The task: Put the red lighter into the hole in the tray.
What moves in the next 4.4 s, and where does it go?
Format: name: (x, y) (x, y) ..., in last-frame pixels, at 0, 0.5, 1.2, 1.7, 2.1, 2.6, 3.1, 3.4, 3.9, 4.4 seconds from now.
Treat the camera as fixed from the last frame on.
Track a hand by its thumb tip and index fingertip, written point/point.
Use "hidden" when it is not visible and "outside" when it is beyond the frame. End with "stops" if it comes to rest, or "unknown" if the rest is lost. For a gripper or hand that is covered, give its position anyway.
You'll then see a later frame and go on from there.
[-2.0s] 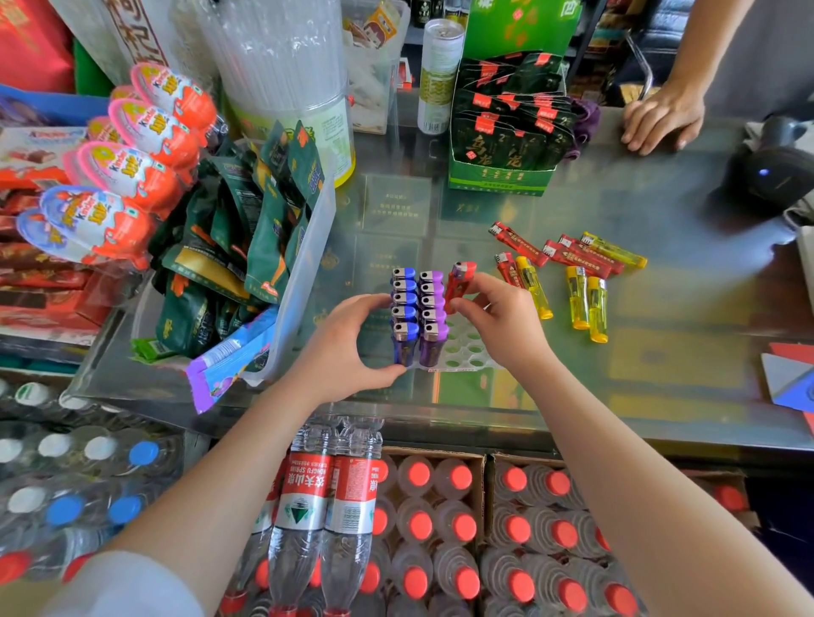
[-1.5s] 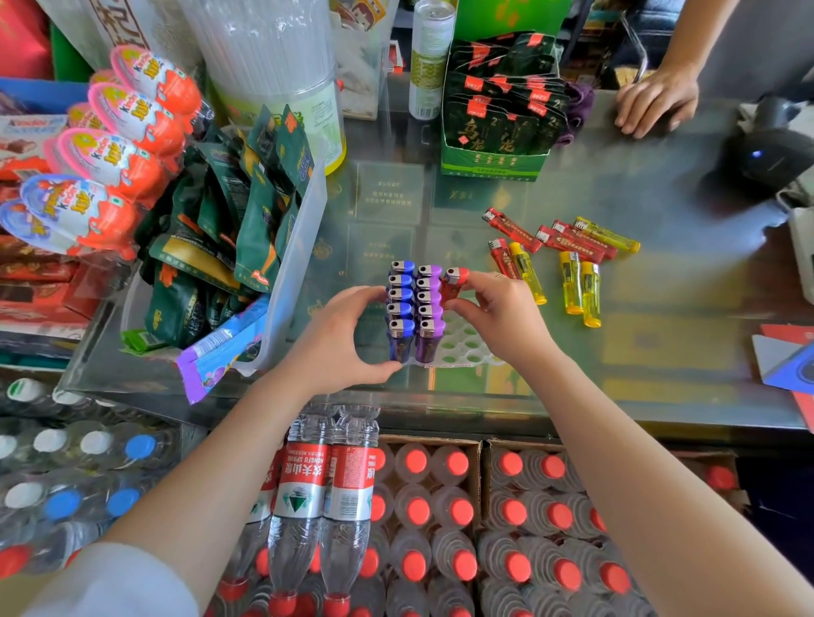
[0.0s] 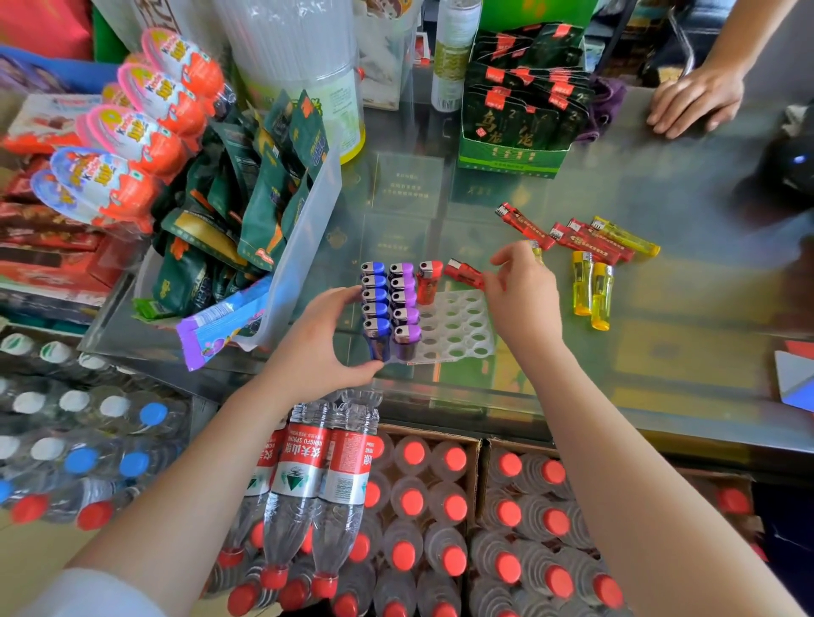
red lighter: (467, 274) (479, 263) (448, 297) (427, 298) (427, 293) (441, 282) stops
red lighter: (525, 226) (525, 226) (525, 226) (525, 226) (525, 226) (510, 215) (464, 233) (472, 297) (439, 293) (446, 290)
right hand: (489, 270)/(493, 261) (477, 273)/(489, 262) (444, 304)/(448, 283) (425, 312)/(431, 299) (424, 307)/(429, 298) (527, 241)/(524, 222) (468, 242)/(475, 227) (454, 299)/(475, 294) (424, 311)/(446, 302) (422, 309)/(452, 306)

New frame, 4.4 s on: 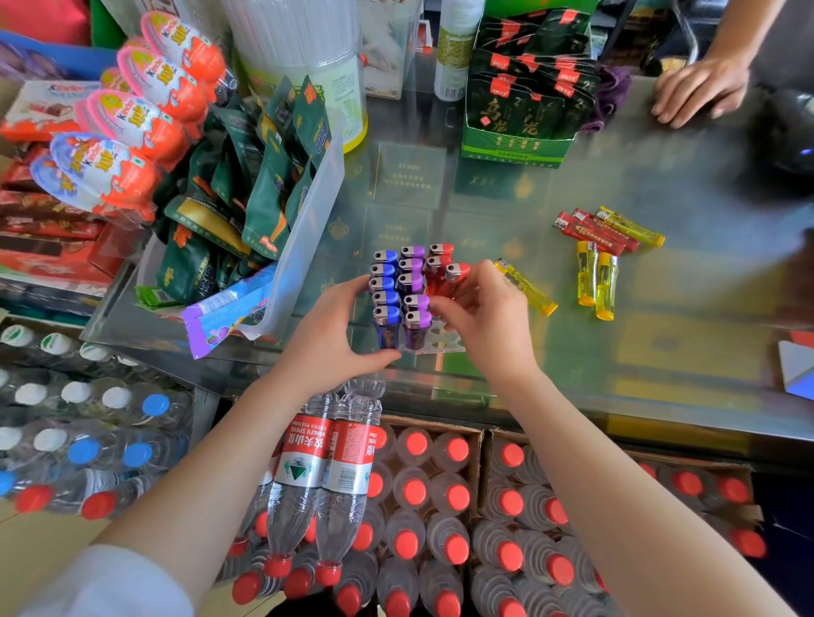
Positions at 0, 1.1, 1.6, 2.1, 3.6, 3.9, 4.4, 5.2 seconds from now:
red lighter: (452, 279) (422, 288) stops
red lighter: (588, 234) (588, 234) (588, 226) (471, 225) (477, 304) (444, 318) (412, 320) (421, 307)
red lighter: (607, 230) (607, 230) (591, 219) hidden (482, 260) stops
yellow lighter: (605, 286) hidden (584, 309) hidden (529, 292) stops
yellow lighter: (586, 272) (586, 272) (574, 299) hidden hidden (502, 292) stops
left hand: (402, 351)/(383, 280) (419, 344)/(409, 280) (426, 337)/(419, 275) (384, 351)/(380, 295) (384, 358)/(366, 282) stops
right hand: (427, 299)/(457, 296) (566, 253)/(583, 230) (557, 233)/(581, 211) (461, 232)/(459, 212) (458, 300)/(457, 285) (450, 318)/(449, 305) (424, 328)/(438, 310) (487, 278)/(475, 272)

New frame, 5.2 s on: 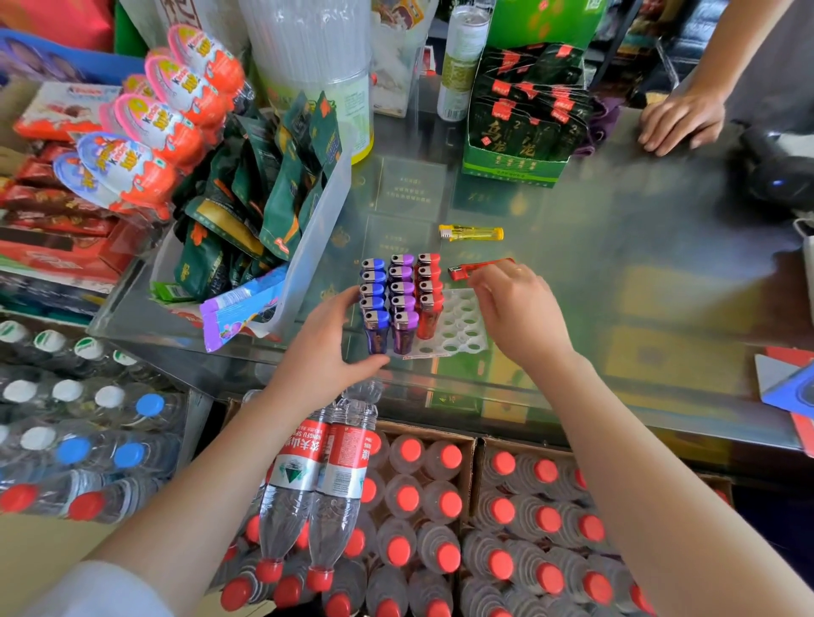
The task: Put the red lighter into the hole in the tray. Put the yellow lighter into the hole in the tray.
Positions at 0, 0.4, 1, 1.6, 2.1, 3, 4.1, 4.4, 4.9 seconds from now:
red lighter: (476, 268) (460, 264) (468, 227) (443, 322) (432, 328) stops
yellow lighter: (472, 233) (472, 233) (472, 233) (472, 233) (472, 233) (472, 233) (462, 240) (461, 260) (455, 260)
right hand: (486, 286)/(475, 281) (488, 261)/(471, 254) (470, 237)/(467, 225) (440, 332)/(453, 323) (425, 338)/(434, 329) (472, 265)/(462, 261) (453, 256)/(461, 249) (445, 281)/(454, 275) (445, 277)/(459, 271)

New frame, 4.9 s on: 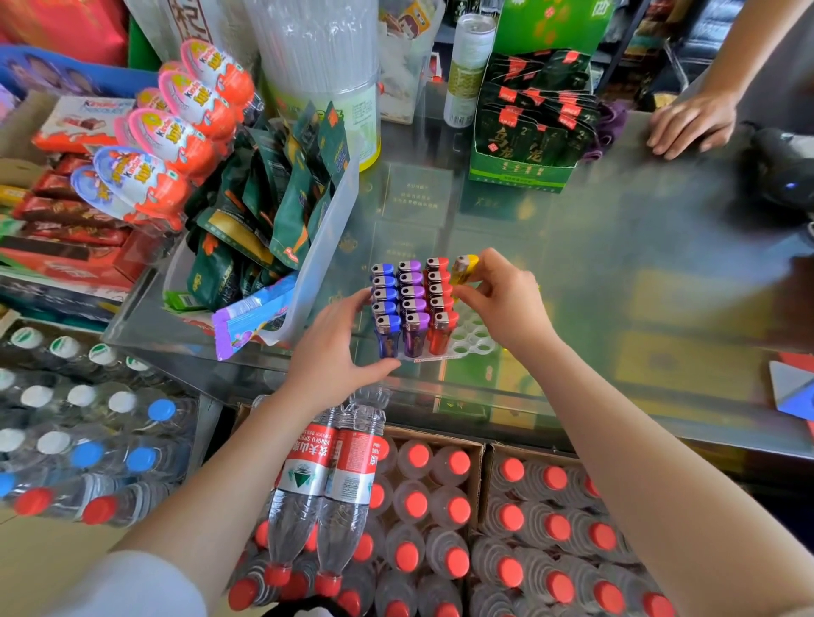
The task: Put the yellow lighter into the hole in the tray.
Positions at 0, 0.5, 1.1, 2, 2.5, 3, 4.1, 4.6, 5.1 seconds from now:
yellow lighter: hidden hidden (534, 297) (479, 292) (463, 281) (469, 279) stops
yellow lighter: (511, 305) (511, 305) (511, 305) (511, 305) (511, 305) (589, 281) (505, 273) (469, 300) (476, 303)
right hand: (452, 283)/(466, 278) (466, 295)/(477, 272) (534, 306)/(546, 297) (471, 299)/(477, 283) (465, 306)/(468, 303) (555, 306)/(566, 286) (489, 281)/(496, 276) (456, 317)/(466, 312) (460, 317)/(469, 313)

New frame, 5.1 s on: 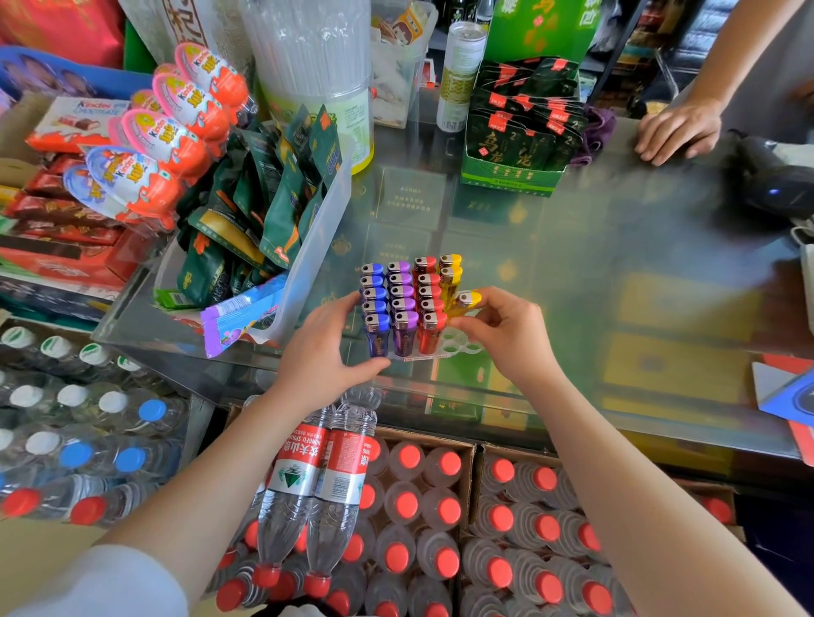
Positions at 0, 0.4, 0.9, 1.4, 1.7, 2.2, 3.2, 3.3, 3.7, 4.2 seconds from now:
clear plastic lighter tray: (430, 331) (430, 331) (430, 331) (430, 331) (430, 331) (430, 331) (430, 331) (426, 321) (423, 239) (409, 179)
yellow lighter: (491, 318) (491, 318) (489, 307) (500, 310) (473, 316) (459, 312) stops
left hand: (388, 356)/(369, 294) (390, 357)/(369, 295) (391, 356)/(368, 293) (389, 357)/(368, 292) (389, 357)/(368, 293) (389, 356)/(368, 293) (392, 351)/(377, 295) (390, 339)/(373, 290) (381, 252)/(366, 225) (388, 208)/(383, 186)
right hand: (449, 318)/(457, 313) (479, 313)/(499, 294) (509, 319)/(505, 311) (477, 311)/(484, 297) (456, 323)/(461, 314) (442, 323)/(468, 320) (447, 360)/(472, 326) (449, 350)/(477, 323) (444, 264)/(470, 250) (431, 197)/(450, 184)

